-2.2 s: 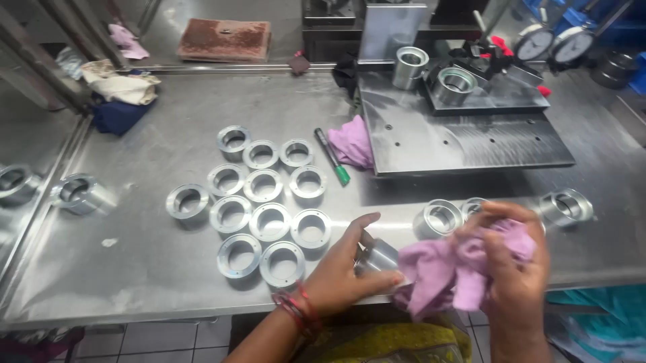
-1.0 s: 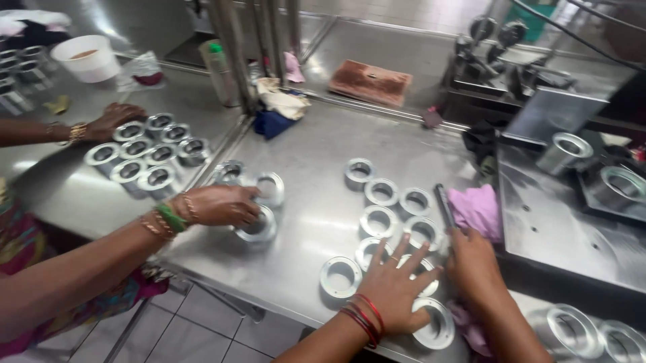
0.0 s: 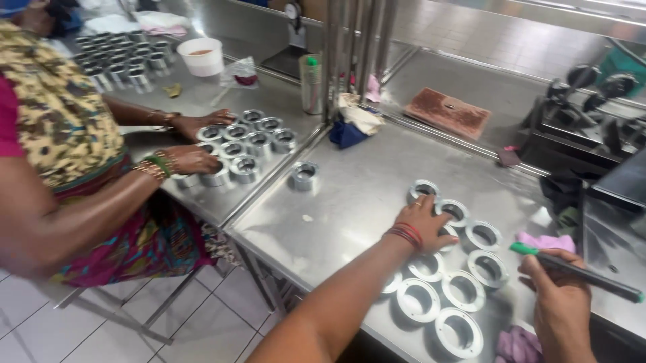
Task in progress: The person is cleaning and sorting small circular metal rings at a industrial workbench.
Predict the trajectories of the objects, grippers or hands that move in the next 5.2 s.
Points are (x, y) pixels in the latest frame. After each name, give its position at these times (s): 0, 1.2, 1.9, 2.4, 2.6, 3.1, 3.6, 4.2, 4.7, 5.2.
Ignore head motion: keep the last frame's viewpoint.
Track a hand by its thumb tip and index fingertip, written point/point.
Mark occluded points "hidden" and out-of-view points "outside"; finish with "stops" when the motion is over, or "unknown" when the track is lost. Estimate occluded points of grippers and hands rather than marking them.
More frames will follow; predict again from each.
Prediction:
black and green marker: (580, 272) (491, 268) (478, 208) (461, 208) (485, 209) (462, 222) (428, 209) (438, 237) (425, 239) (386, 238)
green marker cap: (524, 249) (454, 291) (336, 239) (339, 240) (340, 241) (339, 241) (338, 241) stops
shiny metal ring: (424, 192) (398, 230) stops
shiny metal ring: (451, 212) (432, 221) stops
left hand: (456, 241)/(450, 215) (461, 310)/(444, 303) (342, 245)/(330, 248) (347, 248)/(333, 250) (347, 250)/(332, 253) (348, 250)/(333, 252) (347, 250)/(332, 253) stops
right hand: (531, 261)/(545, 257) (467, 286)/(464, 280) (452, 222)/(454, 223) (447, 224)/(451, 220) (458, 224)/(460, 221) (447, 238)/(456, 235) (416, 229)/(422, 225) (418, 255)/(421, 251) (405, 259)/(406, 250) (377, 257)/(386, 254)

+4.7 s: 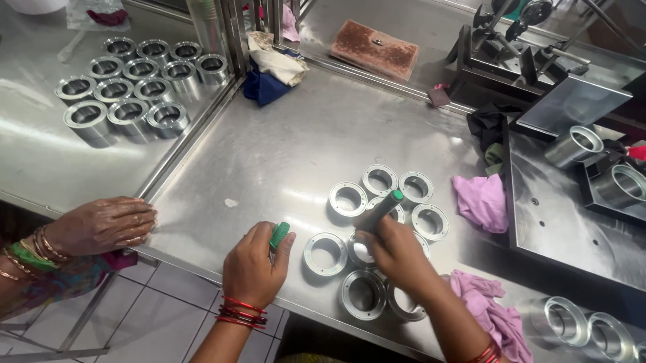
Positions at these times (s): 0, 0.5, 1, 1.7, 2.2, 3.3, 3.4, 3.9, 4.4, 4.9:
black and green marker: (381, 211) (337, 215) (380, 270) (446, 267) (426, 269) (474, 222) (456, 221) (463, 185) (455, 181) (357, 216)
green marker cap: (279, 235) (278, 235) (273, 235) (270, 234) (270, 235) (263, 235) (262, 237) (263, 247) (267, 250) (279, 251)
left hand: (292, 232)/(277, 240) (291, 233)/(276, 238) (290, 237)/(280, 226) (290, 237)/(280, 230) (290, 237)/(280, 230) (285, 233)/(278, 231) (284, 234)/(278, 233) (283, 240)/(278, 238) (286, 243)/(280, 235) (299, 247)/(291, 234)
right hand: (361, 235)/(361, 224) (329, 236)/(339, 229) (369, 282)/(362, 269) (417, 284)/(421, 280) (408, 286)/(408, 274) (448, 231)/(454, 221) (439, 234)/(445, 221) (440, 197)/(444, 193) (429, 193)/(433, 189) (333, 237)/(329, 221)

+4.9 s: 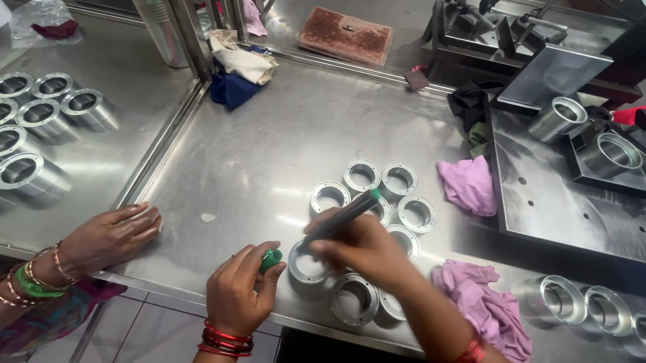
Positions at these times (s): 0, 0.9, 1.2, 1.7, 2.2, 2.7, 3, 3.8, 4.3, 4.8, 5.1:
pink wiping cloth: (482, 306) (482, 306) (482, 306) (482, 306) (482, 306) (550, 334) outside outside outside outside outside
black and green marker: (343, 217) (411, 143) (422, 148) (422, 148) (422, 148) (422, 148) (422, 148) (422, 148) (422, 148) (422, 148) (421, 141)
green marker cap: (270, 260) (392, 191) (432, 169) (432, 169) (432, 169) (432, 169) (432, 169) (432, 169) (432, 169) (432, 169) (440, 168)
shiny metal ring: (396, 302) (396, 302) (396, 302) (379, 277) (263, 233) stops
shiny metal ring: (330, 199) (330, 199) (330, 199) (302, 196) hidden hidden hidden hidden hidden hidden (209, 182)
shiny metal ring: (361, 175) (361, 175) (361, 175) (332, 170) hidden hidden hidden hidden hidden hidden (249, 153)
shiny metal ring: (399, 179) (399, 179) (399, 179) (367, 160) (275, 134) stops
shiny metal ring: (374, 210) (374, 210) (374, 210) (342, 207) hidden hidden hidden hidden (252, 189) stops
shiny metal ring: (416, 213) (416, 213) (416, 213) (377, 194) hidden hidden hidden hidden (318, 188) stops
shiny metal ring: (354, 250) (354, 250) (354, 250) (339, 247) (221, 214) stops
shiny metal ring: (402, 243) (402, 243) (402, 243) (379, 233) (276, 193) stops
shiny metal ring: (309, 262) (309, 262) (309, 262) (295, 265) (174, 234) stops
shiny metal ring: (353, 299) (353, 299) (353, 299) (333, 294) (211, 256) stops
shiny metal ring: (558, 299) (558, 299) (558, 299) (558, 299) (558, 299) (558, 299) (558, 299) (499, 276) (411, 277) (409, 270) (399, 267)
shiny metal ring: (607, 310) (607, 310) (607, 310) (607, 310) (607, 310) (607, 310) (607, 310) (546, 288) (450, 264) stops
shiny metal ring: outside outside outside outside outside outside outside (612, 356) (520, 343) stops
shiny metal ring: outside outside outside outside outside outside outside (586, 294) (501, 280) stops
left hand: (285, 260)/(276, 246) (318, 289)/(318, 271) (442, 360)/(456, 341) (247, 136)/(262, 132) (304, 163)/(309, 149) (298, 181)/(305, 168) (466, 304)/(473, 287) (568, 362)/(580, 315) (439, 324)/(446, 294) (445, 283)/(450, 256) (461, 198)/(466, 160)
right hand: (318, 245)/(313, 229) (423, 151)/(431, 137) (437, 181)/(424, 170) (392, 160)/(383, 147) (326, 184)/(322, 166) (549, 352)/(544, 332) outside (607, 327)/(607, 311) outside (547, 342)/(554, 310) (550, 337)/(561, 312)

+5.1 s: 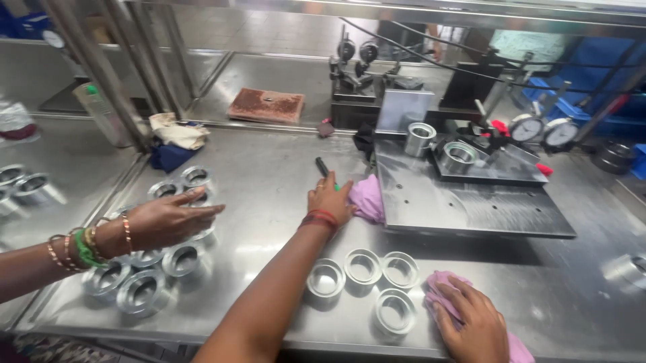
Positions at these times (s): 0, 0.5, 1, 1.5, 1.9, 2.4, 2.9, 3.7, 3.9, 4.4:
pink wiping cloth: (452, 297) (435, 287) (444, 302) (455, 313) outside outside (420, 361) (451, 306) (451, 307) (465, 317)
black and green marker: (325, 171) (194, 175) hidden hidden hidden hidden hidden hidden hidden hidden
green marker cap: (336, 188) (240, 193) (76, 202) (76, 202) hidden hidden hidden hidden hidden hidden
shiny metal ring: (325, 278) (325, 278) (325, 278) (333, 302) (384, 349) (388, 352) (389, 316) (341, 327) (343, 326) (347, 312)
left hand: (355, 208)/(352, 178) (205, 195)/(200, 189) (240, 269)/(237, 250) (333, 314)/(322, 310) outside outside (360, 324)/(378, 286) (323, 315)/(356, 314) (325, 318)/(353, 317) (330, 293)/(344, 279)
right hand: (437, 308)/(441, 284) (430, 294)/(436, 279) (434, 309)/(424, 273) (448, 315)/(451, 284) (388, 345)/(367, 305) (394, 355)/(378, 339) (405, 362)/(409, 326) (424, 310)/(427, 278) (427, 312)/(427, 282) (452, 316)/(440, 293)

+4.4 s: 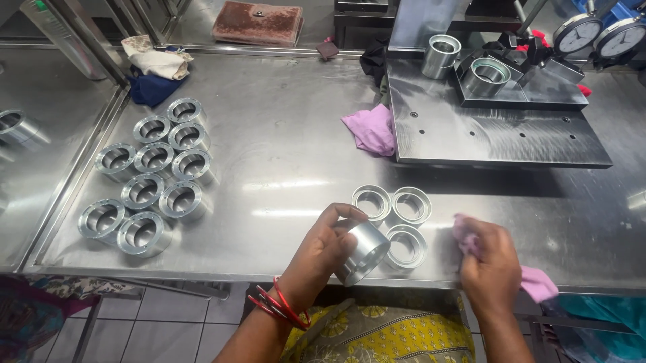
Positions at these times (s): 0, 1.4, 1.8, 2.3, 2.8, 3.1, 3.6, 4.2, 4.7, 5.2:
pink wiping cloth: (490, 254) (405, 309) (398, 323) (406, 321) (412, 270) (432, 302) (408, 257) (428, 308) (424, 354) (429, 326)
shiny metal ring: (361, 250) (408, 246) (399, 248) (392, 243) (375, 252) (361, 261) (388, 266) (394, 263) (405, 293) (393, 272)
left hand: (349, 239)/(361, 220) (375, 237)/(376, 233) (369, 233)/(375, 228) (353, 226)/(388, 220) (346, 228)/(372, 216) (360, 239)/(381, 219) (428, 296)/(398, 239) (390, 281)/(405, 233) (442, 351)/(417, 264) (423, 320)/(417, 243)
right hand: (470, 250)/(459, 228) (437, 256)/(399, 226) (428, 252)/(370, 245) (433, 250)/(385, 254) (379, 275)/(395, 248) (471, 266)/(445, 222) (376, 257)/(394, 191) (416, 275)/(406, 272) (395, 277)/(387, 265) (384, 251)/(373, 246)

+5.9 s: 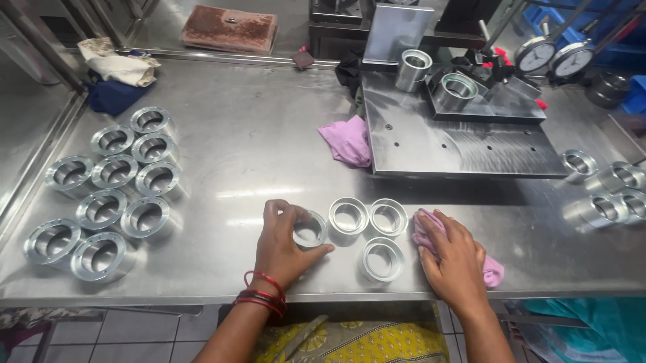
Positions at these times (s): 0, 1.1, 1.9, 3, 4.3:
pink wiping cloth: (444, 244) (393, 328) (452, 320) (440, 244) (407, 290)
shiny metal ring: (308, 230) (258, 209) stops
shiny metal ring: (347, 217) (395, 299) (421, 277) (340, 253) (316, 223)
shiny metal ring: (383, 259) (383, 259) (383, 259) (383, 259) (396, 307)
left hand: (330, 249)/(304, 224) (390, 341)/(375, 314) (381, 288)/(399, 248) (366, 277)/(347, 233) (412, 336)/(409, 301)
right hand: (421, 253)/(420, 217) (388, 290)/(374, 255) (438, 311)/(434, 264) (434, 264)/(428, 231) (382, 312)/(375, 287)

